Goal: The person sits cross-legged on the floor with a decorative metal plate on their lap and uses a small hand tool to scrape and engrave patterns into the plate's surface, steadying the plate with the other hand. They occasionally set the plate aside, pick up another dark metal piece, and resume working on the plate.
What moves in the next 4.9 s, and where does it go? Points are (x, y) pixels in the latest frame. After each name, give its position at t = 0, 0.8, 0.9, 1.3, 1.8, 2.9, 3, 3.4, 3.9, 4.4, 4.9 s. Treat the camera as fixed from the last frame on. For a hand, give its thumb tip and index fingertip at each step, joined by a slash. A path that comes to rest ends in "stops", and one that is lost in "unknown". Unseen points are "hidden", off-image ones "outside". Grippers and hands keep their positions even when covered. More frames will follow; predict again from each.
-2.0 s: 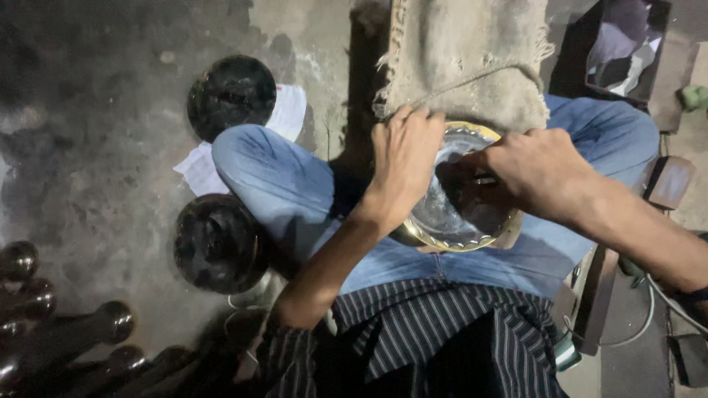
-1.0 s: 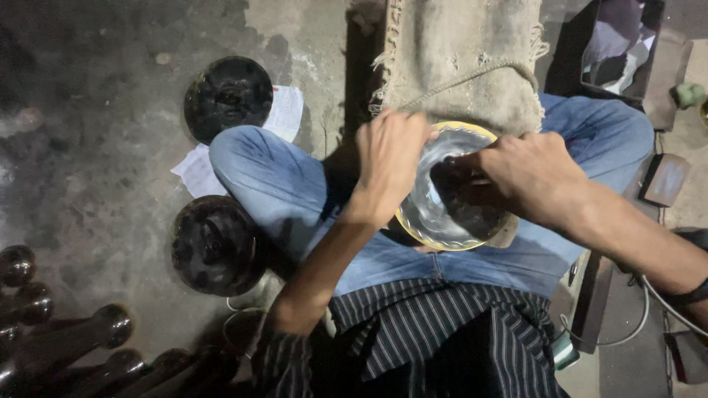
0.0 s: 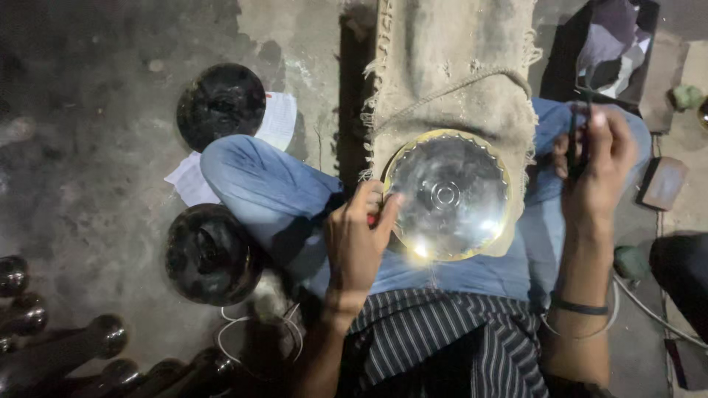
dark round metal plate with gold rim: (446, 195) (195, 244) (201, 245) (209, 244) stops
dark round metal plate with gold rim: (221, 106) (221, 106) (221, 106) (221, 106) (229, 99) (436, 189) stops
small metal scribing divider: (581, 130) (548, 149) (545, 148) (544, 145) (543, 143) (556, 201) (535, 209) (480, 206) (475, 203) stops
left hand: (398, 197)/(384, 186) (129, 219)/(130, 220) (147, 218)/(145, 214) (188, 144)/(157, 141) (212, 104)/(199, 108) (402, 138)/(399, 123) (406, 151)/(399, 128) (455, 213)/(420, 142) (452, 204)/(406, 134) stops
right hand: (600, 114)/(577, 113) (561, 131)/(550, 131) (562, 129)/(552, 132) (559, 130)/(547, 130) (556, 132)/(545, 133) (536, 210)/(548, 187) (517, 219)/(519, 195) (483, 215)/(484, 195) (477, 215)/(473, 191) stops

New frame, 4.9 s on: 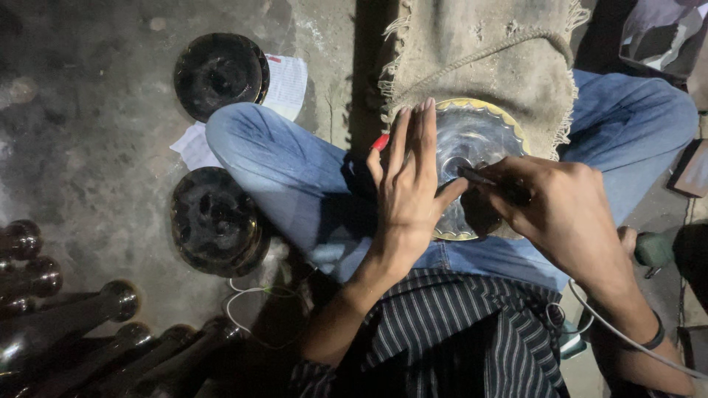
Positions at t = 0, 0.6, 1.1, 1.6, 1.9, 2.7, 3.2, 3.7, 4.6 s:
small metal scribing divider: (493, 184) (493, 183) (491, 183) (489, 162) (478, 150) (484, 151) (475, 158) (471, 151) (467, 150)
left hand: (465, 184)/(429, 104) (465, 184)/(429, 105) (465, 183)/(428, 105) (446, 142)/(423, 90) (430, 111)/(423, 103) (441, 103)/(423, 103) (410, 147)/(392, 140) (402, 162)/(385, 172) (410, 148)/(391, 148)
right hand: (493, 201)/(489, 174) (491, 199)/(490, 178) (491, 201)/(487, 178) (486, 191)/(472, 155) (493, 166)/(475, 145) (486, 176)/(492, 152) (485, 172)/(472, 148) (488, 172)/(511, 164) (496, 166)/(496, 158)

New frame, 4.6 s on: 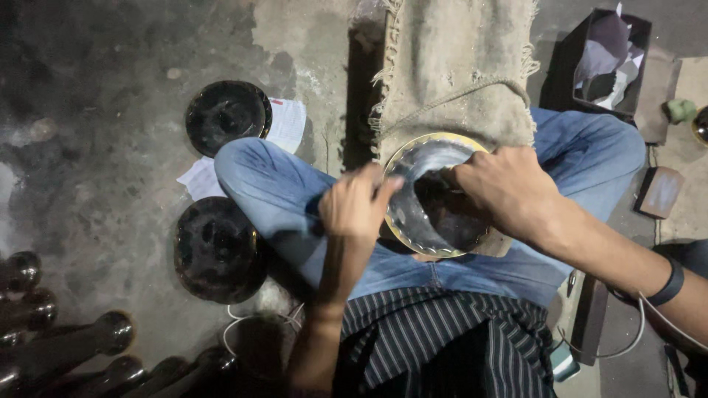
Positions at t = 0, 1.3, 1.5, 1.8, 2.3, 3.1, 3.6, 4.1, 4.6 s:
dark round metal plate with gold rim: (441, 193) (443, 195) (431, 203) (237, 228) (209, 244) (216, 240) stops
dark round metal plate with gold rim: (227, 118) (227, 118) (227, 118) (227, 118) (227, 118) (226, 117) (158, 111) (418, 201) (435, 205)
small metal scribing divider: (451, 179) (555, 148) (552, 149) (544, 149) (545, 147) (542, 150) (556, 149) (588, 161) (536, 209)
left hand: (400, 178)/(382, 178) (392, 216)/(377, 204) (362, 209)/(358, 200) (141, 228)/(153, 222) (159, 244)/(152, 229) (227, 134)/(197, 139) (132, 135)/(112, 141) (378, 167)/(378, 162) (444, 199)/(420, 146)
right hand: (478, 193)/(478, 186) (572, 133)/(563, 138) (566, 135)/(556, 139) (556, 137)/(546, 139) (556, 136)/(548, 140) (552, 138)/(544, 142) (565, 143)/(557, 144) (588, 171)/(599, 153) (513, 208)/(532, 186)

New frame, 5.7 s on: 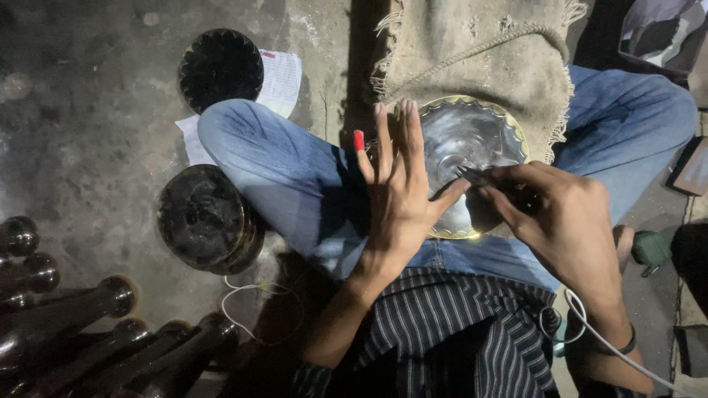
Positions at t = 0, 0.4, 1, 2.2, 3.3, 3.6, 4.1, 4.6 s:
small metal scribing divider: (492, 186) (491, 185) (490, 184) (487, 185) (475, 172) (471, 157) (462, 133) (475, 146)
left hand: (469, 181)/(408, 107) (469, 180)/(407, 106) (467, 181)/(411, 105) (465, 180)/(415, 104) (458, 185)/(419, 104) (456, 184)/(419, 105) (424, 117)/(419, 93) (397, 167)/(389, 173)
right hand: (489, 194)/(498, 174) (487, 192)/(492, 174) (485, 192)/(490, 174) (484, 199)/(491, 180) (480, 196)/(480, 167) (488, 167)/(503, 162) (477, 148)/(499, 139) (499, 158)/(512, 152)

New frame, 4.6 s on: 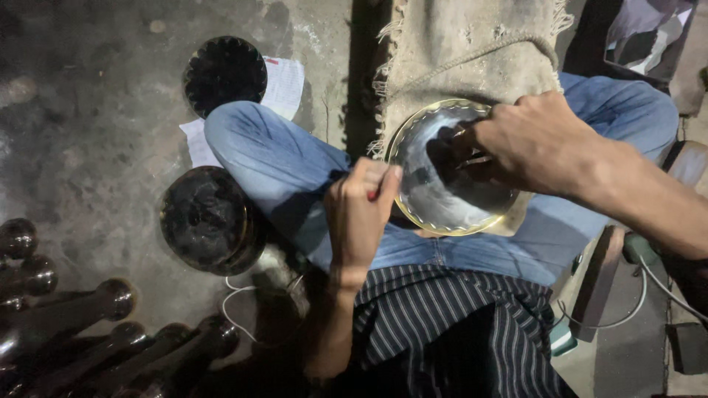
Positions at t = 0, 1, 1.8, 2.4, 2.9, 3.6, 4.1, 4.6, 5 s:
dark round metal plate with gold rim: (455, 167) (454, 167) (455, 167) (453, 168) (450, 170) (445, 169) stops
small metal scribing divider: (471, 149) (466, 151) (469, 148) (457, 148) (512, 108) (573, 108) (582, 103) (590, 123) (592, 124)
left hand: (397, 169)/(389, 175) (415, 131)/(397, 123) (427, 118)/(405, 114) (406, 192)/(394, 206) (405, 202)/(395, 194) (394, 186)/(392, 183) (388, 183)/(382, 169) stops
right hand: (494, 161)/(506, 155) (496, 160)/(503, 156) (499, 159)/(499, 151) (486, 174)/(488, 160) (528, 110)/(521, 108) (592, 99)/(574, 96) (579, 106)/(582, 96) (575, 108)/(573, 135) (577, 111)/(572, 138)

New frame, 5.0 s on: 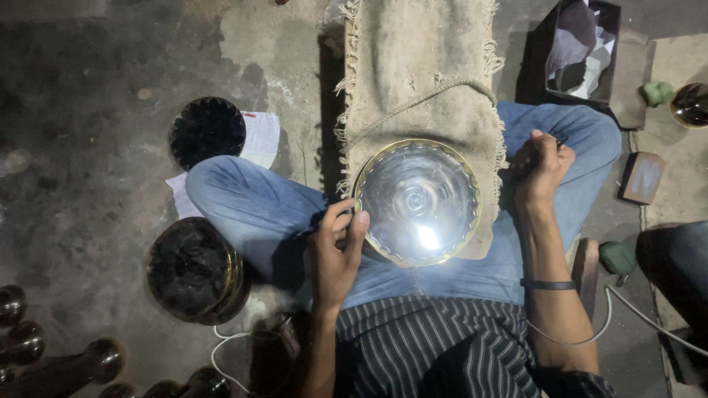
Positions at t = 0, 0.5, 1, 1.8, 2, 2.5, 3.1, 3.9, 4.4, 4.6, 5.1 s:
dark round metal plate with gold rim: (416, 201) (421, 199) (425, 199) (427, 199) (427, 198) (427, 199) (428, 198) stops
small metal scribing divider: (554, 144) (552, 150) (511, 209) (465, 206) (464, 206) (461, 205) (450, 187) (449, 179) (460, 178) (454, 182) (457, 183)
left hand: (363, 217)/(357, 202) (369, 209)/(361, 196) (425, 214)/(400, 161) (437, 210)/(375, 149) (436, 210)/(376, 149) (436, 210)/(376, 148) (416, 196)/(379, 144) (373, 198)/(369, 187) (391, 164)/(382, 168) (378, 204)/(369, 208) (384, 170)/(372, 172)
right hand: (539, 133)/(539, 158) (534, 158)/(535, 140) (493, 224)/(499, 202) (470, 221)/(461, 196) (466, 221)/(463, 197) (463, 222)/(461, 200) (474, 188)/(459, 185) (466, 192)/(478, 175) (468, 195)/(479, 175) (464, 201)/(487, 181) (453, 205)/(469, 180)

